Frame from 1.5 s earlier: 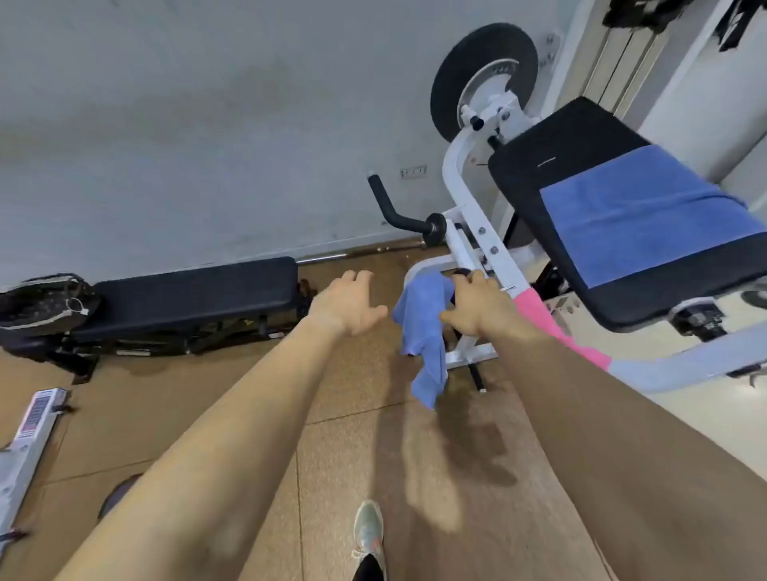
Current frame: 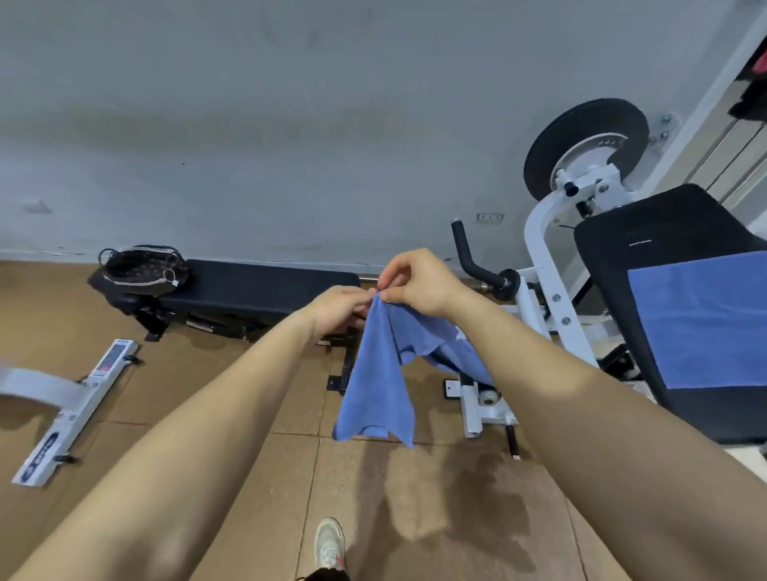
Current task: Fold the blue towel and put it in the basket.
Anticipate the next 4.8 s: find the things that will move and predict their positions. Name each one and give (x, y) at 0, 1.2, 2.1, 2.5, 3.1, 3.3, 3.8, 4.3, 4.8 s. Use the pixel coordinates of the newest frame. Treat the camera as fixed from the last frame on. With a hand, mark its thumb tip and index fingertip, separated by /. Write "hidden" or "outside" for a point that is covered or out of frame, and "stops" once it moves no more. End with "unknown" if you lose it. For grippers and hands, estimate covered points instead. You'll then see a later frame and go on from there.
blue towel: (389, 365) (200, 264) (212, 196) (182, 201) (177, 262) (190, 280) (257, 297) (250, 292) (253, 289)
left hand: (382, 293)/(383, 312) (198, 210)/(198, 212) (210, 167)/(209, 168) (175, 185)/(162, 189) (149, 248)/(138, 251) (170, 255)/(159, 254) (240, 262)/(237, 265) (220, 268)/(224, 261) (218, 275)/(214, 268)
right hand: (384, 296)/(384, 290) (205, 206)/(208, 209) (218, 178)/(222, 181) (191, 180)/(197, 184) (195, 256)/(200, 250) (224, 259)/(232, 256) (286, 270)/(294, 270) (273, 275)/(282, 266) (225, 293)/(234, 280)

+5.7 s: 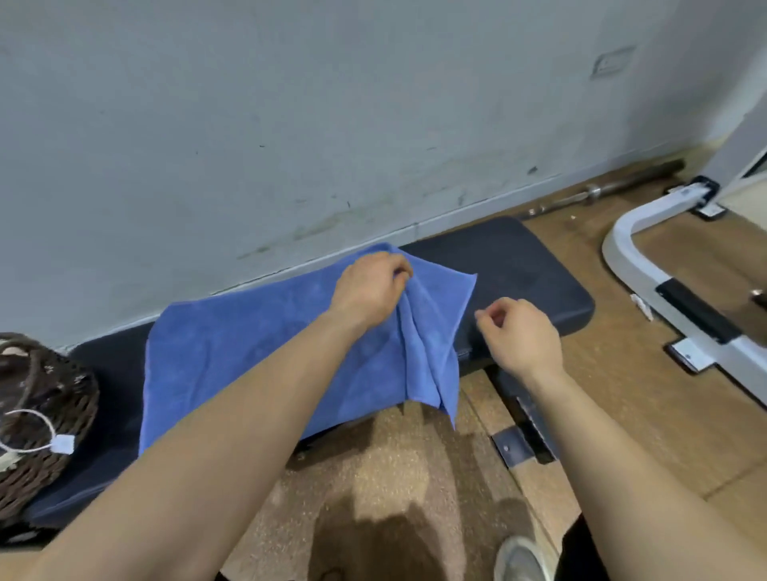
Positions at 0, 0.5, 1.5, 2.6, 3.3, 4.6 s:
blue towel: (306, 341) (317, 328) (403, 328) (380, 329) (328, 354) (392, 316)
left hand: (399, 272)/(408, 272) (451, 276)/(457, 275) (458, 196)/(459, 198) (242, 359)/(246, 339) (159, 425)/(152, 435) (206, 275)/(206, 261)
right hand: (478, 313)/(484, 325) (457, 303)/(458, 306) (523, 294)/(529, 299) (318, 340)/(318, 318) (217, 432)/(195, 414) (345, 335)/(342, 338)

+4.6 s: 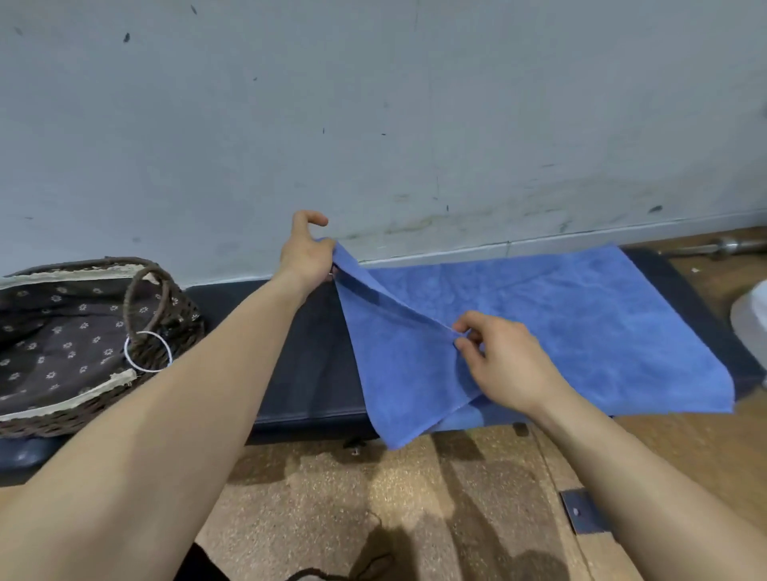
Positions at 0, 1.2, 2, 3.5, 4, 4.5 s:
blue towel: (515, 329) (567, 351) (554, 374) (390, 418) (393, 356) (394, 323)
left hand: (324, 245)/(327, 230) (618, 248)/(610, 245) (528, 301)/(513, 282) (265, 370)/(260, 374) (280, 252)/(276, 256) (296, 257)/(293, 262)
right hand: (460, 337)/(455, 340) (722, 350)/(722, 349) (533, 311)/(531, 289) (521, 311)/(524, 322) (514, 244)/(514, 245) (501, 247)/(501, 246)

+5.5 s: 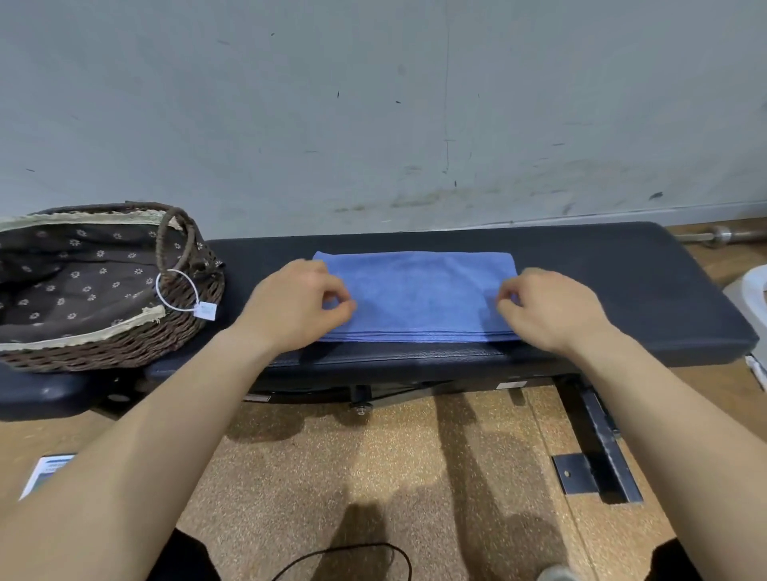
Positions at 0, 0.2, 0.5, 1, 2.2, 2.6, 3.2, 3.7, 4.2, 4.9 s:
blue towel: (415, 297) (415, 297) (417, 298) (417, 311) (408, 306) (445, 312) (455, 309) (437, 310) (440, 319) (417, 310)
left hand: (352, 302)/(346, 305) (389, 277)/(392, 251) (403, 286)/(399, 251) (358, 281)/(353, 252) (376, 221)/(367, 207) (461, 261)/(460, 239) (447, 258)/(457, 250) (427, 299)/(430, 265) (406, 310)/(385, 307) (377, 287)/(368, 278)
right hand: (506, 297)/(501, 307) (448, 282)/(446, 263) (430, 292)/(444, 252) (459, 308)/(472, 268) (402, 311)/(403, 287) (495, 326)/(493, 290) (491, 266)/(484, 244) (447, 310)/(467, 269) (444, 301)/(458, 261) (452, 289)/(451, 284)

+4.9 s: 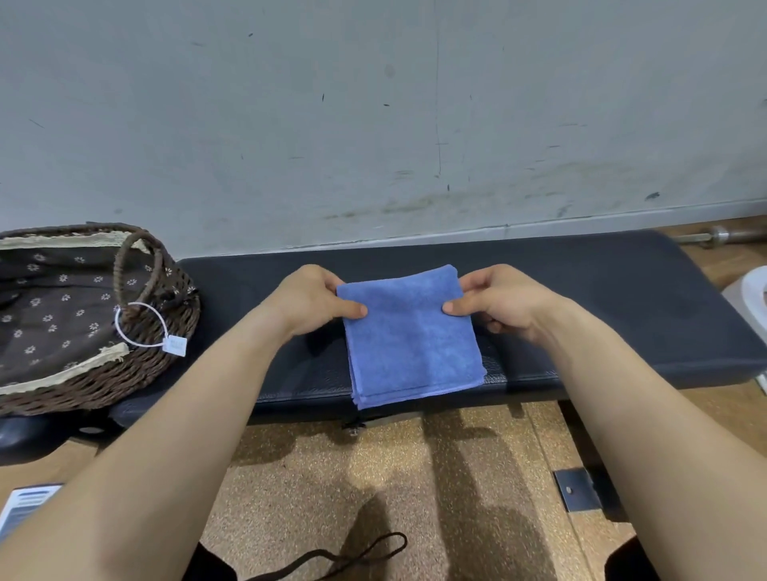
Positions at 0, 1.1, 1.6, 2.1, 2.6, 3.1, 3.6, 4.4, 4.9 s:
blue towel: (410, 337) (416, 330) (427, 334) (425, 342) (420, 343) (426, 355) (405, 370) (17, 273) (30, 297)
left hand: (365, 312)/(355, 302) (354, 352)/(375, 342) (422, 288)/(405, 289) (419, 311)/(406, 288) (407, 293)/(400, 275) (414, 297)/(402, 270) (410, 361)/(386, 350) outside outside
right hand: (447, 313)/(446, 306) (435, 302)/(468, 313) (443, 322)/(445, 294) (431, 281)/(426, 278) (431, 292)/(432, 275) (428, 295)/(434, 268) (412, 349)/(434, 349) outside outside

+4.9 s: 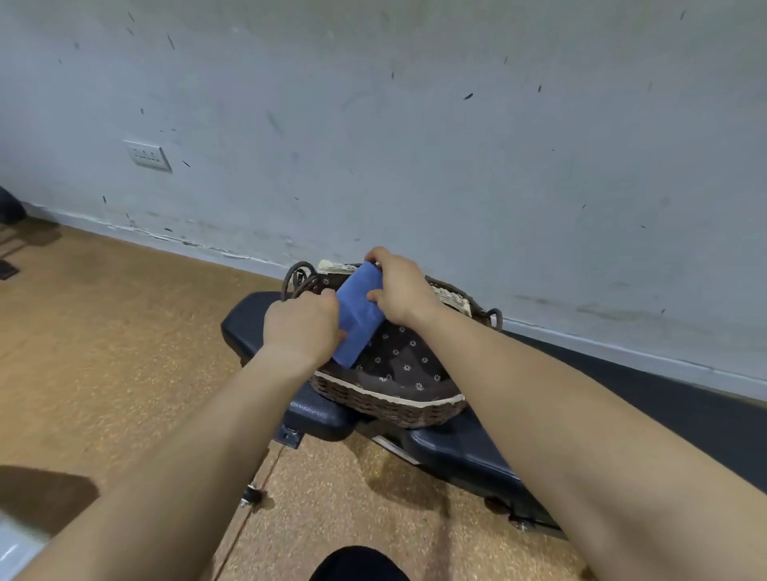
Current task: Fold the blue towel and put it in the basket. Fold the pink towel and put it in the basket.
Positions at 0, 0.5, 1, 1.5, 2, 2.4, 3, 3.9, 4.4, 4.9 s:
blue towel: (357, 311) (345, 330) (347, 330) (341, 325) (341, 325) (341, 325) (341, 325) hidden hidden hidden
left hand: (339, 324)/(325, 307) (321, 335)/(339, 340) (335, 312)/(350, 324) (447, 329)/(449, 323) (645, 339)/(638, 320) (596, 314)/(602, 307) outside unknown
right hand: (375, 292)/(369, 265) (354, 309)/(353, 288) (393, 303)/(368, 293) (614, 325)/(588, 293) outside (676, 341)/(675, 324) outside unknown

